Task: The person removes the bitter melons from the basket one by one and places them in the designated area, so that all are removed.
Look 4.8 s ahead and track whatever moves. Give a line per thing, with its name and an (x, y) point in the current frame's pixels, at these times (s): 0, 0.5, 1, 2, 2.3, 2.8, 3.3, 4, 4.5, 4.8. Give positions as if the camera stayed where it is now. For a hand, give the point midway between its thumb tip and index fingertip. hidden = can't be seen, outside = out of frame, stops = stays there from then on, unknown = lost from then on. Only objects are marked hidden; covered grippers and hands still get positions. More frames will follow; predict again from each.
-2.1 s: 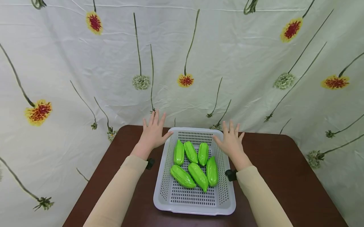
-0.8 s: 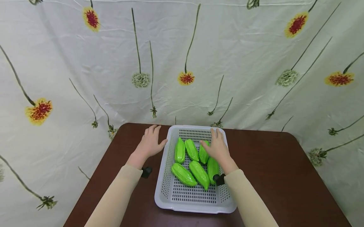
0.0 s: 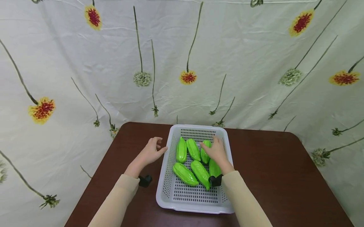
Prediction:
green bitter melon: (205, 152) (205, 152) (205, 152) (205, 151) (205, 149) (208, 144) (226, 143) (243, 160) (243, 166) (244, 166)
left hand: (157, 143) (158, 149) (159, 153) stops
right hand: (200, 139) (200, 141) (199, 143) (200, 145) (200, 142) (202, 137) (220, 135) (237, 153) (237, 159) (237, 159)

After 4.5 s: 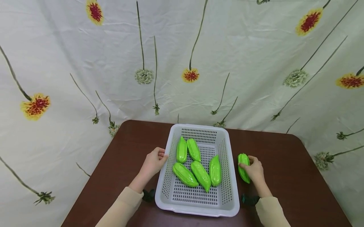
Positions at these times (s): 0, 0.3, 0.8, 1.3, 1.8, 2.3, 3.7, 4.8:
green bitter melon: (215, 171) (215, 171) (215, 171) (215, 171) (215, 171) (215, 171) (212, 171) (216, 153)
right hand: (238, 160) (238, 160) (240, 159) (234, 145) (214, 148) (205, 154) (204, 163) (208, 145)

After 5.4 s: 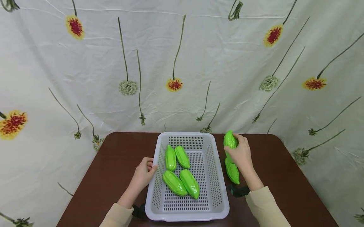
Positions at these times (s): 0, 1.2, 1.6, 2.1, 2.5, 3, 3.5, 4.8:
green bitter melon: (230, 147) (244, 163) (242, 167) (240, 169) stops
right hand: (223, 139) (236, 158) (234, 161) (232, 163) (232, 163) (232, 153) (216, 141) (179, 162)

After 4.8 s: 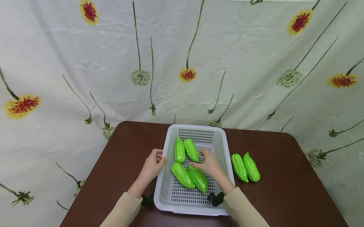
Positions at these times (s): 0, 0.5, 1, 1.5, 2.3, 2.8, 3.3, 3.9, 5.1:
green bitter melon: (198, 178) (198, 177) (198, 178) (198, 172) (205, 154) (227, 145) (249, 146) (266, 157) (262, 169)
right hand: (188, 156) (188, 167) (189, 172) (189, 166) (198, 147) (220, 138) (242, 138) (258, 152) (255, 163)

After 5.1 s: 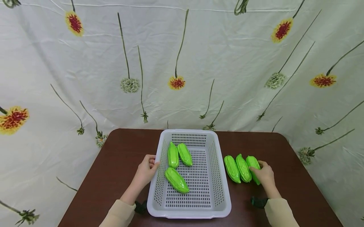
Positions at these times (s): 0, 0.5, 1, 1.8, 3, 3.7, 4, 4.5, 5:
right hand: (248, 164) (247, 163) (250, 163) (236, 140) (193, 138) (180, 148) (178, 150) (177, 153) (178, 155)

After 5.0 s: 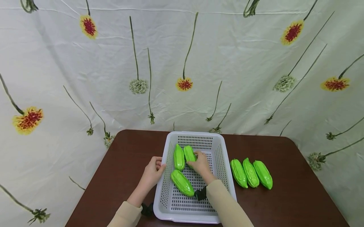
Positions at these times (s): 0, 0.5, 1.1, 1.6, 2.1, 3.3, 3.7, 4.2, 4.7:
green bitter melon: (191, 156) (191, 154) (195, 143) (206, 139) (227, 142) (250, 180) (246, 195) (247, 204) (250, 204)
right hand: (184, 157) (184, 153) (189, 143) (201, 140) (221, 142) (243, 181) (240, 195) (239, 204) (243, 204)

